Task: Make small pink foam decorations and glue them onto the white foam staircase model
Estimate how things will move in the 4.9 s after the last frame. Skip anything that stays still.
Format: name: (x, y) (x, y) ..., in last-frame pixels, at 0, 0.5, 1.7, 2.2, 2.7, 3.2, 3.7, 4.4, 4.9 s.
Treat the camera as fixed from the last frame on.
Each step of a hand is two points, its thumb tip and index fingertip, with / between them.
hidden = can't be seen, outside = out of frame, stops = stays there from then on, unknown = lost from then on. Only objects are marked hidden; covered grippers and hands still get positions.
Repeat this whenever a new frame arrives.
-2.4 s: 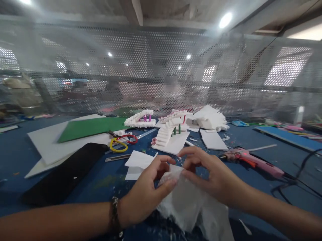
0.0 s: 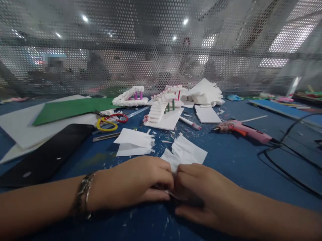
crumpled white tissue sheet: (183, 157) (182, 156) (181, 161) (180, 160) (179, 159) (180, 161) (178, 151) (174, 162) (177, 169)
left hand: (166, 198)/(168, 200) (161, 194)/(161, 196) (161, 191)/(162, 192) (162, 193)/(161, 192) (164, 189)/(163, 189) (166, 196)/(164, 188) (174, 172)/(170, 170) (176, 147)/(175, 150) (179, 152)/(173, 155)
right hand: (174, 211)/(175, 200) (170, 192)/(169, 197) (183, 195)/(181, 202) (179, 197)/(178, 198) (178, 191)/(177, 196) (184, 200)/(183, 199) (181, 169)/(178, 171) (183, 159)/(177, 151) (183, 152)/(180, 153)

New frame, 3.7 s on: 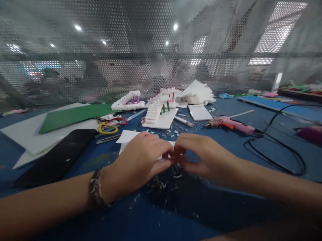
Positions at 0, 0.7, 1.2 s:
crumpled white tissue sheet: (172, 145) (168, 153) (172, 159)
left hand: (169, 162)/(166, 161) (169, 141)/(169, 144) (172, 145)/(168, 149)
right hand: (175, 160)/(173, 161) (176, 150)/(170, 144) (175, 144)/(173, 146)

